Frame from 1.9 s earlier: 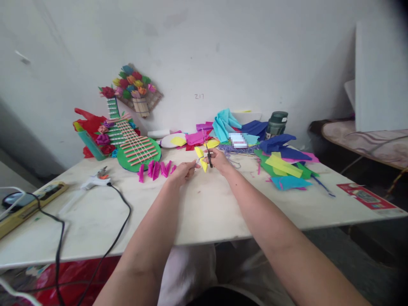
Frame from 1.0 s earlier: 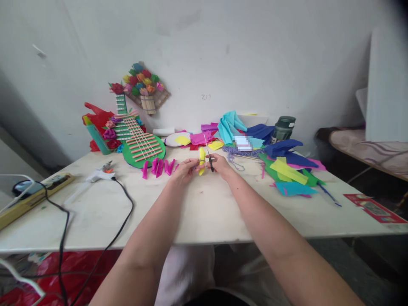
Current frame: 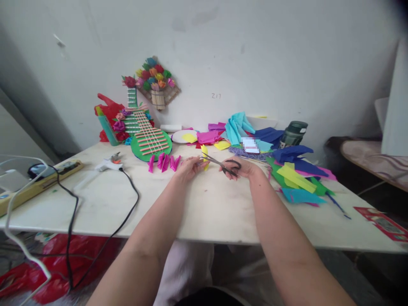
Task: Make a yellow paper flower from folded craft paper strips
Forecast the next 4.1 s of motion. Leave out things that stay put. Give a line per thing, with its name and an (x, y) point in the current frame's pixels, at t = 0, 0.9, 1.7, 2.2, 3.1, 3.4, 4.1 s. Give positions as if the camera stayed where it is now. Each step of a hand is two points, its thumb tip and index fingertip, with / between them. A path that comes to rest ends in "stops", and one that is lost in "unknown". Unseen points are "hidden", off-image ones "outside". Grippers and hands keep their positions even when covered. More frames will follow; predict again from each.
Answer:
black-handled scissors: (222, 165) (211, 166) (208, 164) (207, 165) (227, 155) (224, 160) (237, 160)
right hand: (222, 165)/(221, 171) (212, 162)/(211, 170) (208, 159)/(210, 168) (206, 162)/(209, 167) (225, 160)/(228, 159) (228, 162)/(229, 160) (209, 161)/(206, 161)

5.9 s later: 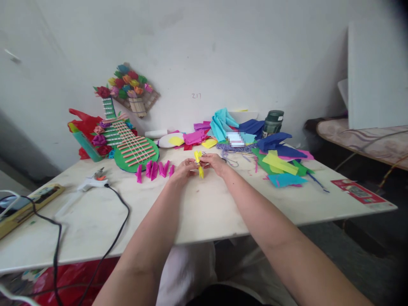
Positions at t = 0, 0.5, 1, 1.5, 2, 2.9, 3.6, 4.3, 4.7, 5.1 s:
left hand: (199, 165)/(195, 161) (200, 166)/(200, 162) (200, 166)/(203, 164) (201, 166)/(201, 167) (202, 166)/(201, 167) (200, 164)/(201, 164) (198, 165)/(195, 159) (197, 165)/(195, 163) stops

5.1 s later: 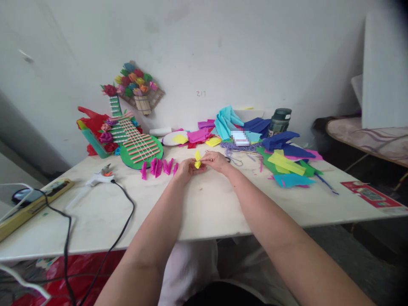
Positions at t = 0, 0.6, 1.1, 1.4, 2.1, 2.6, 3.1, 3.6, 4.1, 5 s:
left hand: (196, 164)/(200, 160) (195, 157)/(204, 160) (198, 156)/(204, 158) (200, 161)/(204, 159) (202, 164)/(203, 161) (203, 165)/(204, 160) stops

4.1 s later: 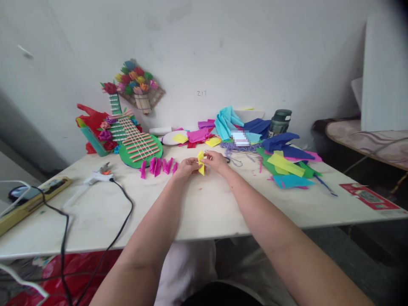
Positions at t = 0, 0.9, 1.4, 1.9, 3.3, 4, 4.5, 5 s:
left hand: (203, 166)/(204, 161) (205, 164)/(202, 158) (206, 164)/(202, 161) (205, 167)/(202, 161) (206, 168)/(203, 163) (204, 165)/(200, 160) (203, 166)/(200, 162) (197, 160)/(197, 157)
right hand: (202, 160)/(203, 156) (202, 159)/(203, 160) (202, 160)/(204, 161) (201, 163)/(203, 163) (200, 161)/(204, 161) (197, 161)/(200, 161) (198, 158)/(204, 165) (206, 149)/(205, 156)

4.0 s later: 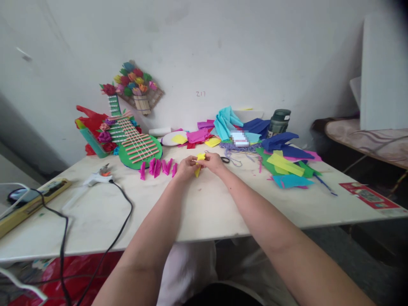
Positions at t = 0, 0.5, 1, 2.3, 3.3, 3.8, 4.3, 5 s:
folded yellow paper flower: (200, 162) (199, 164) (194, 159) (192, 157) (192, 159) (195, 157) (197, 159) (201, 162)
left hand: (204, 166)/(200, 161) (203, 166)/(199, 163) (196, 161)/(197, 157) (193, 156)/(194, 159) (194, 159)/(195, 159) (196, 156)/(196, 154) (194, 160)/(198, 155) (198, 164)/(200, 161)
right hand: (197, 162)/(199, 162) (197, 159)/(204, 166) (206, 150)/(205, 157) (196, 160)/(197, 161) (195, 158)/(198, 160) (200, 156)/(201, 158) (200, 157)/(200, 157) (203, 159)/(201, 158)

